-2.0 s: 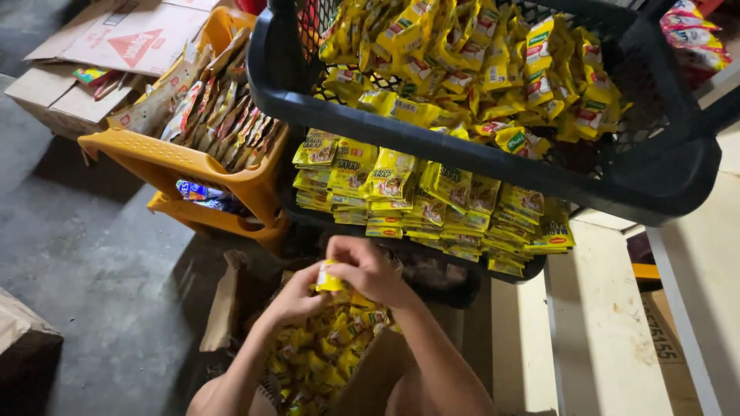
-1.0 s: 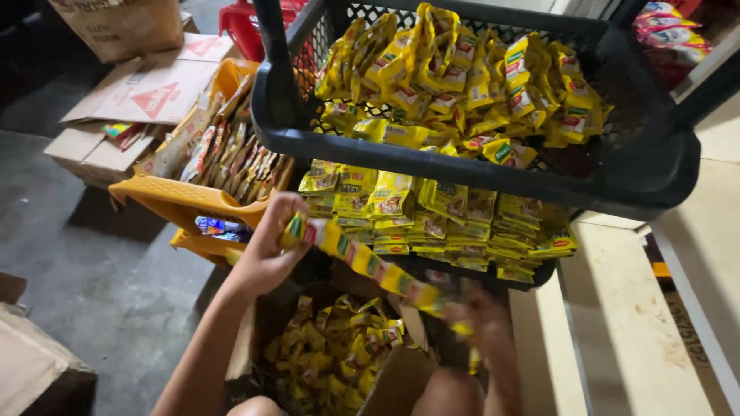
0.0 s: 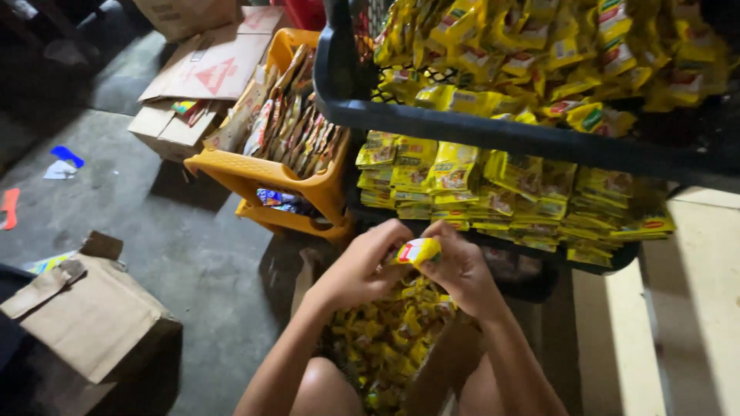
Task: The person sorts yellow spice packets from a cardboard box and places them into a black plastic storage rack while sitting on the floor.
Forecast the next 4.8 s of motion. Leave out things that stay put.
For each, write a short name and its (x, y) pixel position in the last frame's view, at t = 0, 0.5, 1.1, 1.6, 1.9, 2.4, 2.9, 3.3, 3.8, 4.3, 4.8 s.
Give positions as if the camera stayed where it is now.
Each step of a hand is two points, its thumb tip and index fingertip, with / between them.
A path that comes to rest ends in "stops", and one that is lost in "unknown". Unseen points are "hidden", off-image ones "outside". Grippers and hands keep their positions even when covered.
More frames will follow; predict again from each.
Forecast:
yellow Knorr sachet strip: (417, 251) (405, 261) (393, 255) (380, 250) (355, 249) (380, 251) (370, 253) (378, 258) (355, 253) (328, 250) (338, 252)
yellow Knorr sachet strip: hidden hidden hidden hidden hidden hidden hidden hidden hidden (404, 286) (394, 244)
left hand: (408, 265)/(410, 240) (394, 266)/(420, 228) (363, 242)/(380, 206) (346, 237)/(348, 207) (299, 233)/(300, 201) (397, 298)/(377, 218) (383, 285)/(374, 253) (399, 268)/(381, 262) (381, 261)/(365, 248) (352, 272)/(344, 249) (361, 278)/(357, 255)
right hand: (419, 265)/(413, 262) (390, 307)/(394, 256) (402, 305)/(416, 264) (405, 305)/(410, 295) (397, 298)/(399, 285) (390, 256)/(380, 223) (392, 221)/(384, 240) (394, 226)/(391, 240) (416, 300)/(417, 299) (419, 265)/(407, 270) (395, 231)/(386, 224)

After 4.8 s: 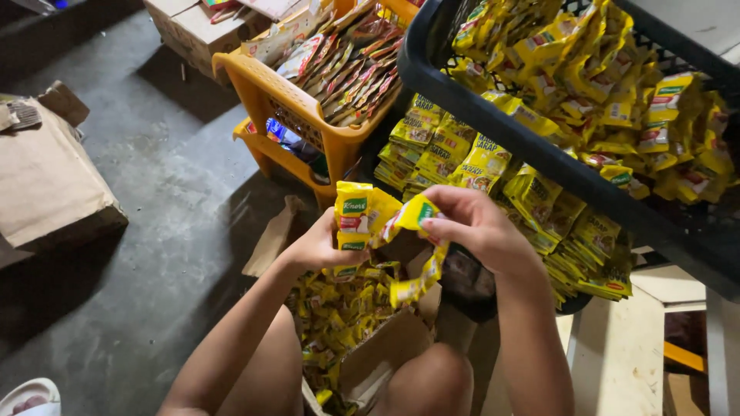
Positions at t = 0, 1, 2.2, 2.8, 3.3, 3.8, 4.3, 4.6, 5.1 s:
yellow Knorr sachet strip: (353, 225) (360, 198) (324, 124) (388, 181) (508, 46) (496, 15) hidden hidden hidden
yellow Knorr sachet strip: (421, 237) (409, 225) (375, 197) (470, 236) (598, 55) (547, 21) outside stops
left hand: (367, 258)/(371, 234) (377, 232)/(385, 211) (345, 137)/(339, 118) (408, 207)/(411, 187) (542, 67)/(494, 16) (518, 36)/(498, 15) (544, 65)/outside unknown
right hand: (428, 224)/(417, 214) (424, 212)/(410, 191) (376, 264)/(392, 239) (470, 273)/(521, 233) (663, 10)/outside (537, 35)/(533, 26) (608, 22)/outside (541, 216)/(533, 224) (363, 308)/(363, 294)

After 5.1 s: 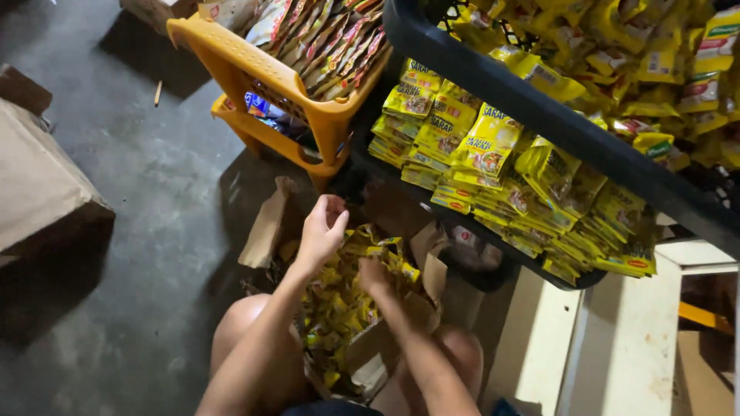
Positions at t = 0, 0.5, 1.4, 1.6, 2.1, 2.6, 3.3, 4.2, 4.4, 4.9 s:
yellow Knorr sachet strip: hidden (354, 272) (389, 192) (374, 190) (382, 207) (427, 205) (426, 211) (337, 233) (338, 223) (350, 217)
yellow Knorr sachet strip: hidden hidden hidden hidden hidden hidden hidden hidden (393, 231) (403, 200)
left hand: (346, 213)/(342, 201) (358, 251)/(372, 220) (372, 187)/(372, 169) (337, 175)/(349, 173) (389, 248)/(387, 226) (384, 249)/(386, 238) (388, 254)/(378, 261) (338, 231)/(318, 197) (365, 242)/(355, 198) (369, 242)/(366, 221)
right hand: (360, 281)/(361, 267) (358, 272)/(360, 247) (389, 232)/(399, 221) (395, 227)/(418, 177) (391, 198)/(426, 161) (487, 184)/(545, 167) (471, 182)/(525, 176) (398, 242)/(410, 230) (403, 235)/(412, 228) (418, 221)/(419, 208)

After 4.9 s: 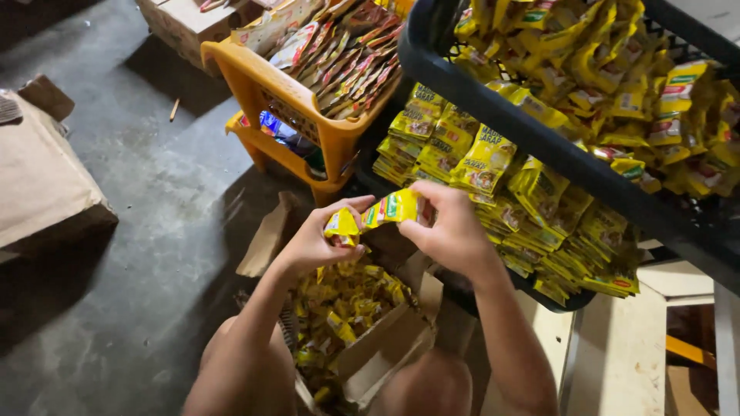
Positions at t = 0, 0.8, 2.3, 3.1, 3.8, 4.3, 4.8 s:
yellow Knorr sachet strip: (342, 229) (319, 258) (324, 227) (408, 232) (413, 230) (397, 278) (649, 178)
yellow Knorr sachet strip: (391, 209) (454, 193) (421, 222) (432, 211) (430, 225) (577, 333) hidden
left hand: (361, 251)/(358, 231) (329, 282)/(330, 260) (365, 228)/(360, 196) (426, 225)/(436, 192) (417, 212)/(430, 176) (386, 250)/(400, 236) outside
right hand: (405, 228)/(406, 216) (560, 184)/(550, 149) (525, 277)/(520, 261) (366, 257)/(392, 220) (375, 271)/(401, 232) (645, 401)/(634, 292) (739, 174)/outside

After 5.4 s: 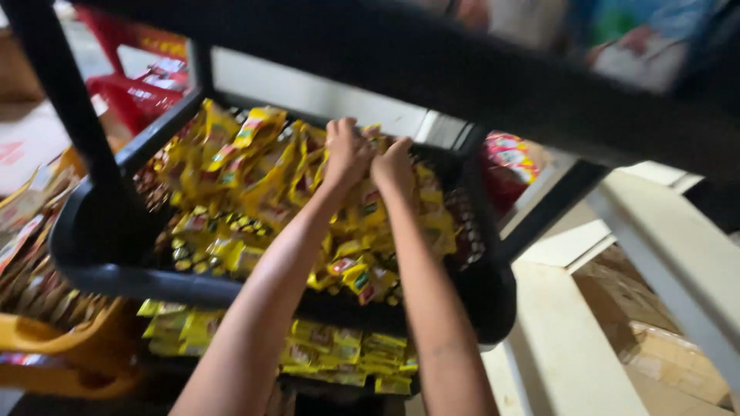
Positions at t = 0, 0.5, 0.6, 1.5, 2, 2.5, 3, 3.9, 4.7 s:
yellow Knorr sachet strip: (341, 179) (334, 179) (319, 181) outside stops
yellow Knorr sachet strip: (376, 191) (363, 173) (73, 318) stops
yellow Knorr sachet strip: hidden hidden hidden outside outside (244, 364) (214, 349) (130, 408) outside
left hand: (377, 131)/(356, 120) (351, 144)/(343, 129) (331, 154)/(321, 137) outside/(169, 407) outside outside/(197, 412) (184, 398)/(186, 401) (113, 391)/(116, 369) outside
right hand: (385, 157)/(393, 142) (375, 131)/(376, 135) (369, 139)/(375, 128) outside/(260, 407) outside (297, 300)/(291, 307) (239, 324)/(255, 331) (137, 413)/(134, 413) (210, 391)/(193, 401)

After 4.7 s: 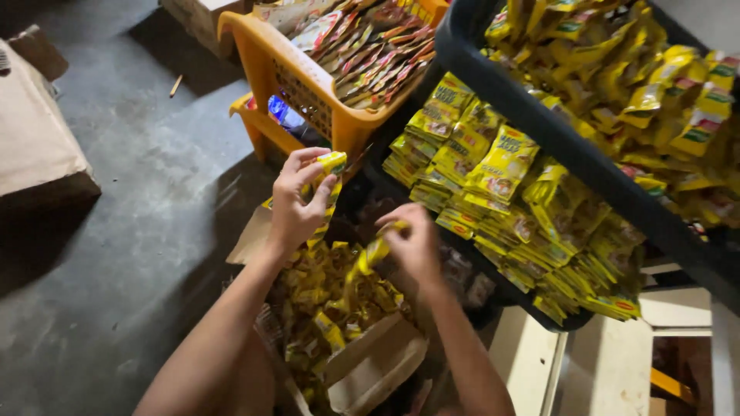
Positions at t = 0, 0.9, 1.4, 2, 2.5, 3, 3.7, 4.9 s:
yellow Knorr sachet strip: (325, 191) (382, 248) (393, 254) (362, 236) (353, 227) (408, 188) (411, 167) (404, 244)
yellow Knorr sachet strip: (370, 257) (541, 141) (489, 183) (373, 233) (431, 219) (435, 197) (433, 180) (716, 198)
left hand: (335, 174)/(338, 166) (383, 251)/(394, 244) (389, 252)/(404, 253) (367, 220)/(383, 250) (382, 240)/(379, 241) (431, 223)/(412, 172) (431, 199)/(421, 152) (432, 198)/(438, 191)
right hand: (385, 237)/(376, 233) outside (593, 31)/(606, 53) (369, 243)/(375, 236) (462, 219)/(465, 205) (433, 202)/(454, 204) (342, 240)/(377, 217) outside

